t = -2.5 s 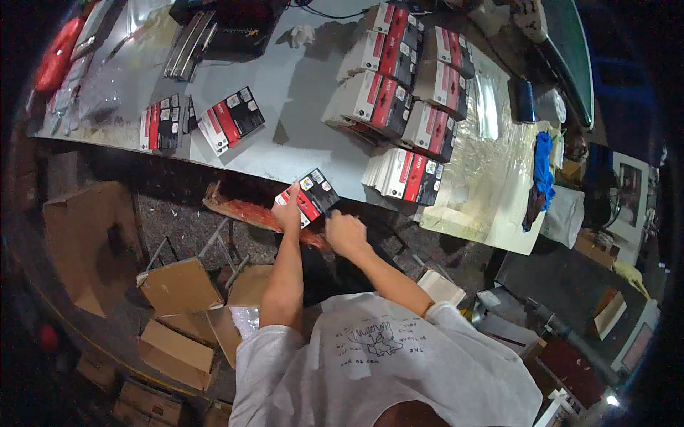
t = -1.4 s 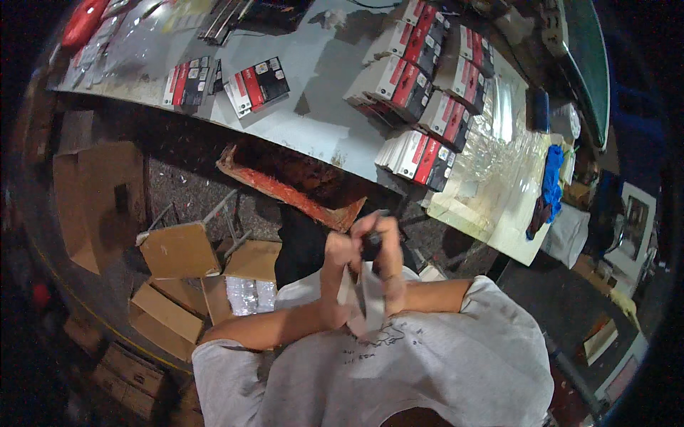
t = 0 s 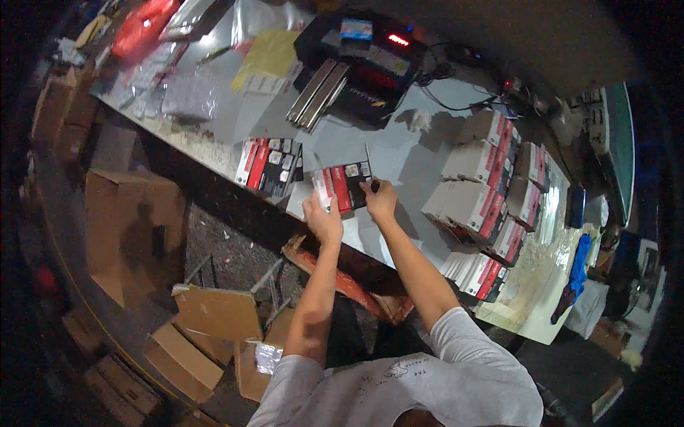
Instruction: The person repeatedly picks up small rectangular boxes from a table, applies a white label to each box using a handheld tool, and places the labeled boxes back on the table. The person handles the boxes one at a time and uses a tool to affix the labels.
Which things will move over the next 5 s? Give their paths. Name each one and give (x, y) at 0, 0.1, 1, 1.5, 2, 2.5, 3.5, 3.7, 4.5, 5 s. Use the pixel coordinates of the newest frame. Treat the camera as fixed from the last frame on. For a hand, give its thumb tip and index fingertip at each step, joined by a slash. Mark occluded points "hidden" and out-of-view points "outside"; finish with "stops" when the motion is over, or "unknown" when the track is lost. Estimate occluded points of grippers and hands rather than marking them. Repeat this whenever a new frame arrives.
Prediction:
thin metal tool with black handle: (372, 176) (377, 182) (426, 245) (418, 262) (439, 299) (413, 295) stops
stack of red, black and white cards: (343, 187) (345, 186) (394, 237) (398, 250) (397, 272) (399, 269) (398, 269) (398, 270) (394, 277) (395, 277)
left hand: (333, 198)/(314, 190) (337, 199)/(318, 192) (394, 250)/(383, 225) (399, 258)/(388, 245) (390, 259)/(385, 259) (394, 256)/(382, 262) (394, 255)/(382, 262) (394, 256)/(383, 262) (389, 263)/(382, 269) (390, 264)/(383, 269)
right hand: (363, 182)/(374, 182) (364, 184)/(376, 183) (407, 246)/(416, 230) (408, 259)/(418, 239) (428, 295)/(436, 293) (416, 304)/(420, 292) (412, 300)/(416, 295) (409, 299)/(414, 296) (418, 302)/(424, 300) (411, 303)/(418, 302)

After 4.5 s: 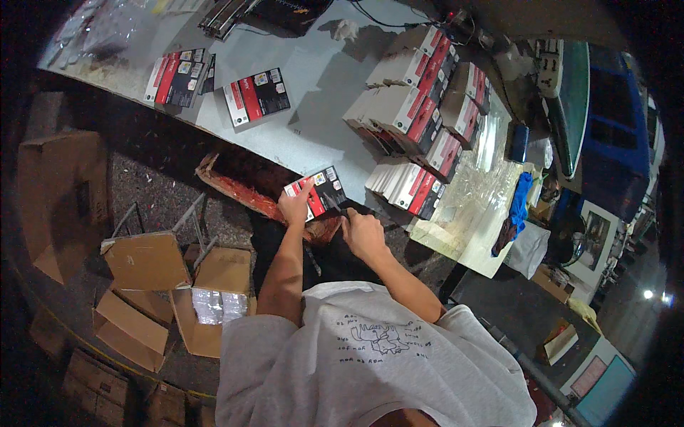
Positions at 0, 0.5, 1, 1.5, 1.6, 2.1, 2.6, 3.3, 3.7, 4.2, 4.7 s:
thin metal tool with black handle: (341, 210) (335, 211) (337, 210) (344, 209) (341, 212) (339, 214) (331, 205) (393, 275) (405, 323) (391, 189) (407, 242)
stack of red, black and white cards: (315, 193) (316, 193) (315, 192) (317, 193) (317, 194) (317, 194) (318, 198) (366, 309) (397, 372) (355, 238) (356, 160)
left hand: (310, 180)/(303, 188) (311, 180)/(304, 188) (309, 177)/(301, 184) (312, 179)/(302, 186) (313, 180)/(303, 185) (311, 181)/(303, 185) (312, 185)/(304, 189) (355, 317)/(328, 294) (380, 347)/(364, 315) (360, 238)/(325, 201) (362, 157)/(332, 134)
right hand: (344, 219)/(351, 217) (336, 220)/(344, 219) (340, 217)/(347, 217) (345, 218)/(352, 217) (347, 220)/(353, 220) (343, 221)/(347, 220) (331, 210)/(339, 211) (417, 274)/(371, 275) (425, 356)/(389, 312) (384, 192)/(375, 206) (400, 228)/(403, 226)

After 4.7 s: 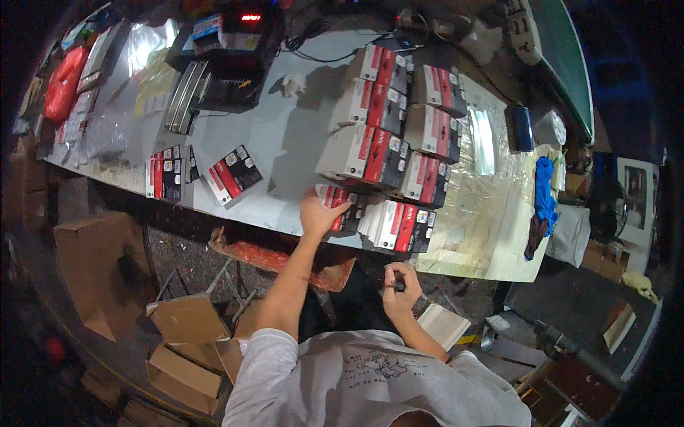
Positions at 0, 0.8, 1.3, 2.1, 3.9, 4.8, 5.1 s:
thin metal tool with black handle: (398, 282) (268, 164) (304, 196) (308, 256) (318, 259) (344, 225) (303, 286)
stack of red, black and white cards: (233, 174) (236, 174) (258, 209) (292, 233) (295, 245) (287, 268) (278, 323)
left hand: (348, 202)/(317, 186) (239, 184)/(224, 185) (262, 216)/(243, 209) (285, 221)/(286, 228) (292, 231)/(292, 238) (295, 263)/(288, 262) (297, 313)/(276, 309)
right hand: (388, 269)/(391, 267) (257, 169)/(268, 153) (286, 205)/(289, 187) (313, 263)/(317, 250) (319, 264)/(326, 258) (339, 237)/(343, 231) (321, 285)/(300, 289)

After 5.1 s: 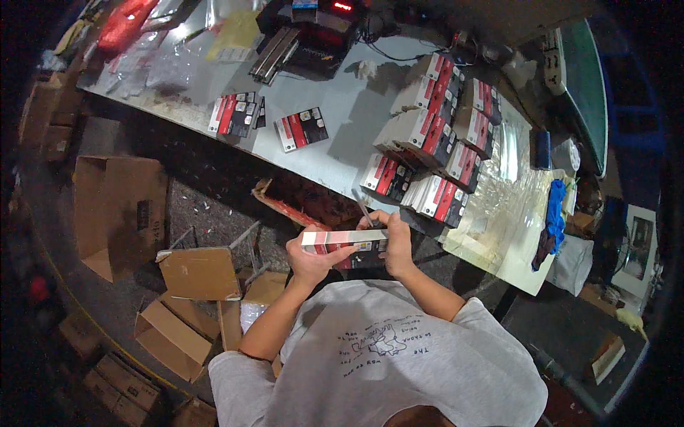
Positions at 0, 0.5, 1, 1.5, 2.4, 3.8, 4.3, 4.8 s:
thin metal tool with black handle: (369, 217) (385, 223) (402, 312) (417, 221) (412, 202) (352, 213) (348, 207) (359, 215)
stack of red, black and white cards: (344, 243) (361, 252) (382, 337) (386, 261) (390, 181) stops
stack of red, black and white cards: (301, 129) (301, 129) (301, 129) (301, 129) (301, 129) (343, 199) (347, 198) (336, 202)
left hand: (353, 246)/(333, 241) (370, 249)/(346, 250) (354, 318)/(367, 309) (370, 244)/(361, 229) (392, 172)/(359, 149) (335, 188)/(334, 199) (341, 190)/(337, 202) (329, 190)/(328, 199)
right hand: (391, 212)/(361, 225) (404, 216)/(380, 225) (426, 314)/(384, 303) (423, 208)/(412, 217) (396, 203)/(401, 197) (356, 221)/(361, 213) (345, 210)/(351, 211) (359, 222)/(369, 221)

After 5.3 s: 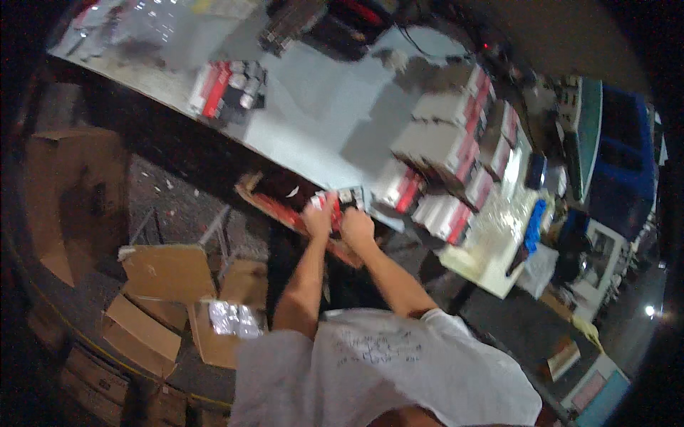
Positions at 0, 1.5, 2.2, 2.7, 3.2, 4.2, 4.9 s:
thin metal tool with black handle: hidden (446, 224) (301, 121) (294, 121) (365, 163) (363, 229) (351, 220)
stack of red, black and white cards: (338, 206) (408, 242) (407, 189) stops
stack of red, black and white cards: (224, 90) (224, 90) (224, 88) (240, 120) (326, 161) (340, 197) (342, 198)
left hand: (334, 196)/(323, 205) (420, 254)/(393, 217) (225, 96)/(183, 103) (237, 125)/(202, 117) (328, 170)/(310, 141) (337, 180)/(326, 187) (337, 185)/(324, 193)
right hand: (341, 217)/(351, 221) (456, 232)/(434, 228) (289, 121)/(292, 121) (270, 132)/(280, 127) (343, 166)/(351, 145) (363, 235)/(369, 226) (343, 235)/(356, 229)

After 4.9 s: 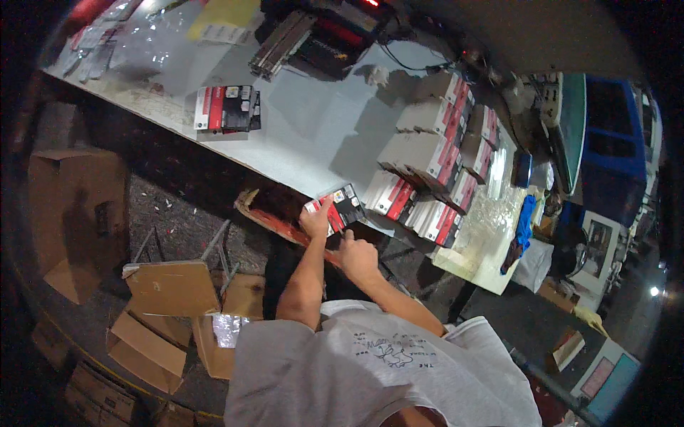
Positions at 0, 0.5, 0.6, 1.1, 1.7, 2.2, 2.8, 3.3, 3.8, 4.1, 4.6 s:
thin metal tool with black handle: (344, 228) (345, 232) (344, 232) (348, 233) (353, 239) (346, 223) (389, 212) (414, 333) (403, 289) (431, 236) (439, 252)
stack of red, black and white cards: (335, 209) (336, 211) (334, 211) (338, 220) (331, 221) (334, 218) (356, 239) (412, 372) (414, 353) (406, 278) (403, 200)
left hand: (330, 197)/(318, 205) (330, 196)/(317, 205) (330, 197)/(318, 206) (336, 209)/(324, 216) (325, 206)/(316, 215) (327, 206)/(321, 217) (342, 238)/(325, 239) (377, 366)/(373, 336) (397, 330)/(385, 300) (399, 271)/(376, 245) (404, 190)/(380, 166)
right hand: (338, 243)/(349, 237) (345, 241)/(351, 238) (345, 243)/(351, 240) (348, 246)/(356, 244) (356, 247)/(361, 242) (342, 230)/(345, 231) (390, 222)/(387, 217) (433, 333)/(398, 334) (395, 317)/(396, 299) (424, 239)/(413, 251) (434, 249)/(433, 248)

